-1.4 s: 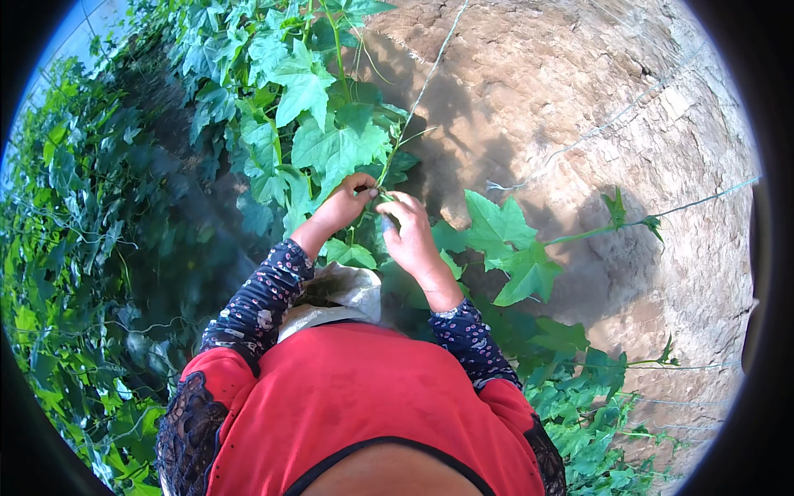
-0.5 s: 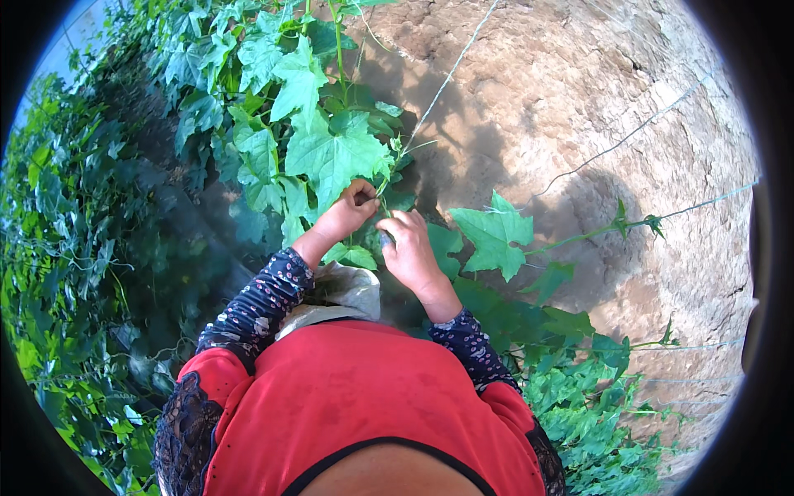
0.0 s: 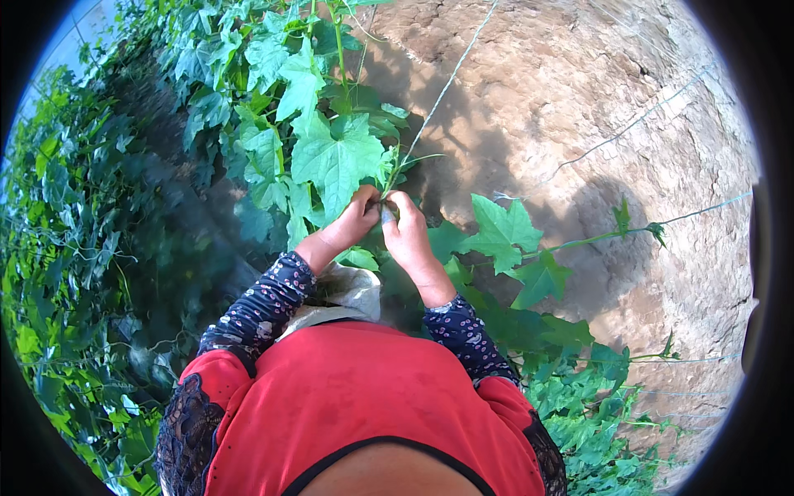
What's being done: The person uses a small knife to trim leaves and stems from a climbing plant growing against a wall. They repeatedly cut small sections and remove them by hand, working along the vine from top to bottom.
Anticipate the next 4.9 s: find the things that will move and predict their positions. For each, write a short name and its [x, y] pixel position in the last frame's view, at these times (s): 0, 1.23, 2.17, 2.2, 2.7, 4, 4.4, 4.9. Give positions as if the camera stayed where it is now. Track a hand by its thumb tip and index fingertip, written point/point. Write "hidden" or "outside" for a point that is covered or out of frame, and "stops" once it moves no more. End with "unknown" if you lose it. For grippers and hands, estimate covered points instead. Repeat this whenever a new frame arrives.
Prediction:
small metal thumb knife: [387, 215] [380, 210] [419, 192] [412, 197] [416, 185] [348, 101] [344, 111] [346, 122]
slender leafy green vine: [386, 191] [387, 178] [391, 181] [386, 179] [390, 188] [365, 134] stops
thick green vine with long shoot: [342, 74] [342, 74] [342, 74] [342, 74] [342, 74] [322, 70] [337, 71] [338, 73]
left hand: [379, 208]/[378, 202] [338, 272]/[346, 267] [387, 209]/[389, 206] [385, 206]/[388, 204] [385, 209]/[390, 208] [329, 97]/[338, 99] [338, 101]/[346, 105] [342, 112]/[348, 116]
right hand: [387, 208]/[388, 197] [379, 206]/[379, 195] [424, 184]/[410, 161] [419, 186]/[406, 165] [422, 176]/[403, 157] [351, 96]/[342, 69] [345, 107]/[340, 89] [348, 117]/[345, 104]

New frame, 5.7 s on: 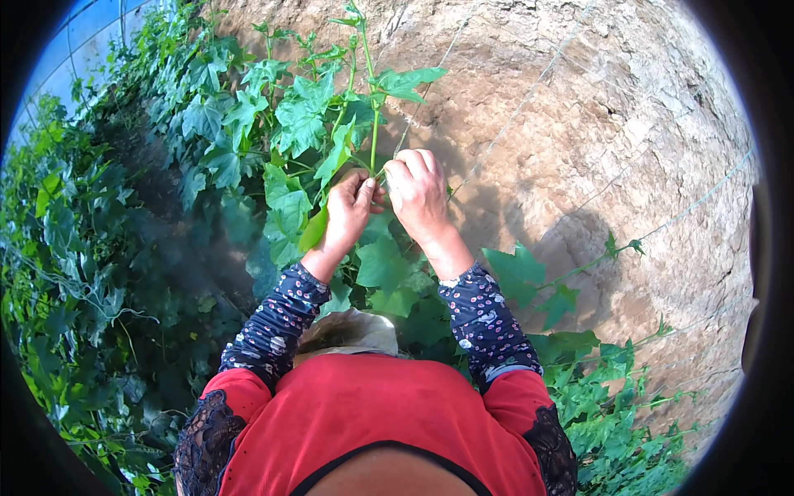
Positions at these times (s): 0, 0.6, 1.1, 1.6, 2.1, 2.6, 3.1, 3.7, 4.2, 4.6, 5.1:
small metal thumb knife: [388, 205] [388, 215] [398, 149] [378, 161] [381, 163] [383, 165] [420, 139] [435, 135] [433, 148] [461, 162] [360, 129]
thick green vine with long shoot: [373, 146] [377, 144] [387, 156] [372, 131] [373, 136] [372, 133] [407, 143] [416, 141] [416, 148] [407, 158] [407, 158]
left hand: [373, 179]/[378, 178] [369, 176]/[374, 175] [375, 178]/[371, 174] [379, 122]/[372, 113] [375, 139]/[369, 112] [370, 121]/[352, 95] [400, 145]/[396, 127] [415, 148]/[415, 144] [414, 159]/[420, 152] [248, 236]/[247, 223] [179, 303]/[177, 295]
right hand: [392, 177]/[391, 166] [389, 216]/[384, 216] [395, 145]/[385, 134] [383, 162]/[371, 144] [388, 165]/[374, 141] [390, 166]/[381, 149] [420, 135]/[408, 126] [434, 132]/[421, 118] [434, 140]/[430, 123] [452, 148]/[454, 131] [250, 418]/[237, 421]

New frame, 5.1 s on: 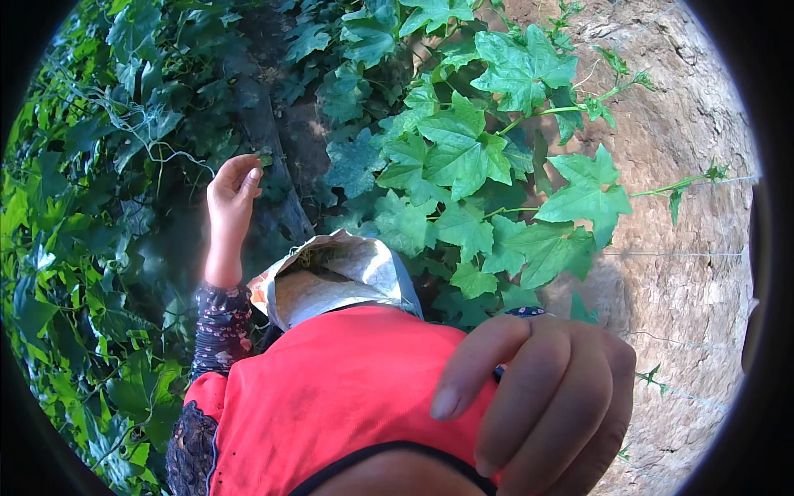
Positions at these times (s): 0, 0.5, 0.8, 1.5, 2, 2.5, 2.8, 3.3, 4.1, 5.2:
small metal thumb knife: [594, 148] [519, 44] outside outside [481, 21] [473, 6] outside outside outside outside
green vine with broad lobed leaves: hidden hidden outside outside [504, 7] outside outside outside outside outside
left hand: [257, 170]/[256, 158] [281, 146]/[280, 139] [339, 81]/[340, 78] outside outside outside/[507, 4] [498, 9]/[502, 15] [494, 4]/[491, 8] outside/[492, 5] outside
right hand: outside [616, 151]/[602, 157] outside outside [480, 22]/[487, 18] [473, 7]/[480, 3] outside outside outside [487, 2]/outside

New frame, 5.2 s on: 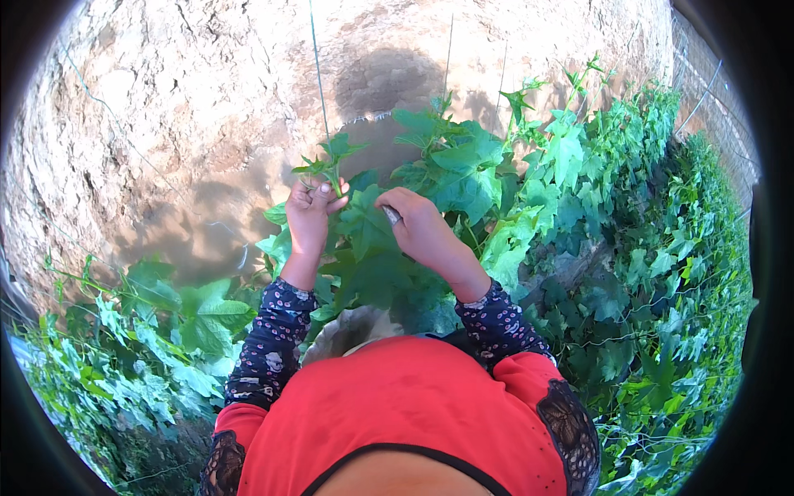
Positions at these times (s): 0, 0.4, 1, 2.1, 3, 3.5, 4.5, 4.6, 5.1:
small metal thumb knife: [391, 215] [442, 172] [448, 182] [453, 144] [435, 139] [431, 139] hidden hidden hidden
green vine with bushy tip: [437, 143] [437, 143] [445, 143] [447, 140] [439, 134] [436, 132] [443, 124] stops
green vine with pointed young leaves: [512, 126] [512, 126] [512, 126] [512, 126] [512, 126] [512, 126] [494, 132] [505, 139] [490, 141]
left hand: [326, 183]/[325, 183] [315, 187]/[317, 190] [395, 256]/[400, 235] [418, 140]/[418, 138] [420, 142]/[416, 147] [415, 143]/[415, 145] [477, 197]/[482, 190] [502, 154]/[503, 152] [503, 136]/[503, 133]
right hand: [394, 213]/[382, 203] [439, 173]/[441, 162] [447, 178]/[448, 166] [451, 142]/[450, 128] [436, 136]/[435, 132] [435, 143]/[433, 131] [497, 145]/[483, 138] [497, 148]/[486, 138] [482, 185]/[475, 174]

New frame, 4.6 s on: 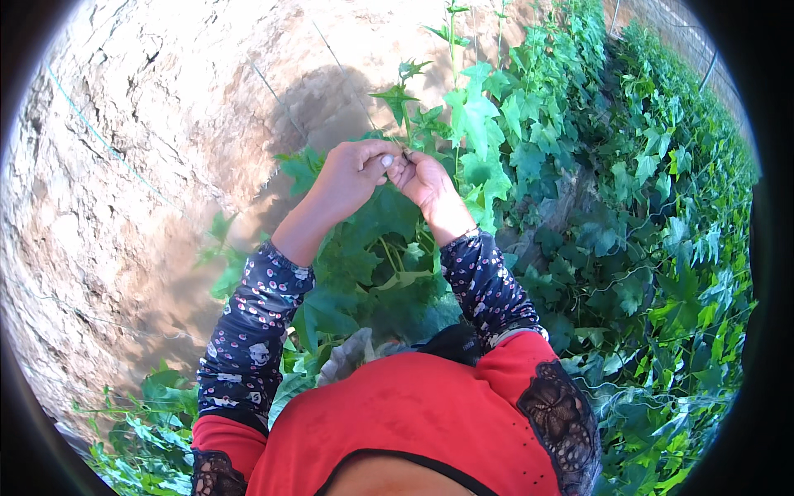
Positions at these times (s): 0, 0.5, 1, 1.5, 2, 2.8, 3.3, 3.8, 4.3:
small metal thumb knife: hidden hidden [421, 130] [402, 135] [396, 136] hidden hidden [192, 390] [192, 387]
green vine with pointed young leaves: [407, 136] [394, 146] [388, 147] [380, 151] [377, 147] [393, 125] hidden hidden hidden
green vine with crinkled leaves: hidden hidden hidden hidden hidden hidden [225, 374] [225, 374] [190, 383]
left hand: [393, 167]/[397, 161] [401, 137]/[402, 133] [396, 148]/[399, 144] [392, 153]/[396, 150] [386, 152]/[388, 148] [352, 206]/[376, 206] [288, 384]/[294, 367] [212, 434]/[211, 425] [193, 390]/[194, 387]
right hand: [407, 147]/[391, 143] [402, 196]/[389, 189] [415, 135]/[401, 121] [403, 139]/[386, 126] [401, 130]/[394, 119] [369, 285]/[345, 288] [295, 369]/[290, 368] [189, 393]/[187, 395] [191, 386]/[179, 386]

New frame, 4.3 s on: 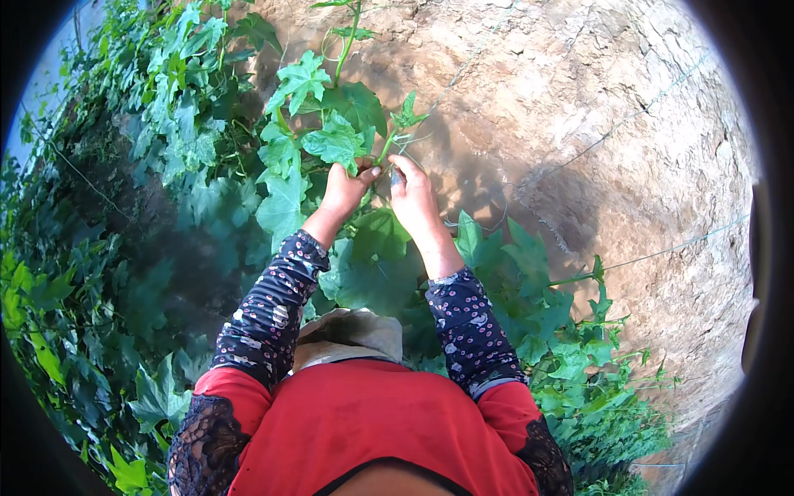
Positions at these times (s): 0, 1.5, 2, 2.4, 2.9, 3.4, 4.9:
small metal thumb knife: [396, 177] [428, 186] [434, 177] [433, 182] hidden hidden hidden
green vine with crinkled leaves: [380, 161] [378, 169] [395, 187] [392, 184] [388, 187] [370, 163] [315, 257]
left hand: [378, 169]/[379, 168] [369, 188]/[369, 181] [360, 232]/[371, 215] [337, 217]/[358, 206] [348, 212]/[364, 205] [360, 180]/[364, 167] [308, 296]/[292, 290]
right hand: [397, 175]/[392, 156] [428, 179]/[426, 166] [436, 182]/[440, 161] [436, 184]/[432, 163] [435, 173]/[433, 166] [412, 282]/[390, 266] [374, 238]/[373, 234]

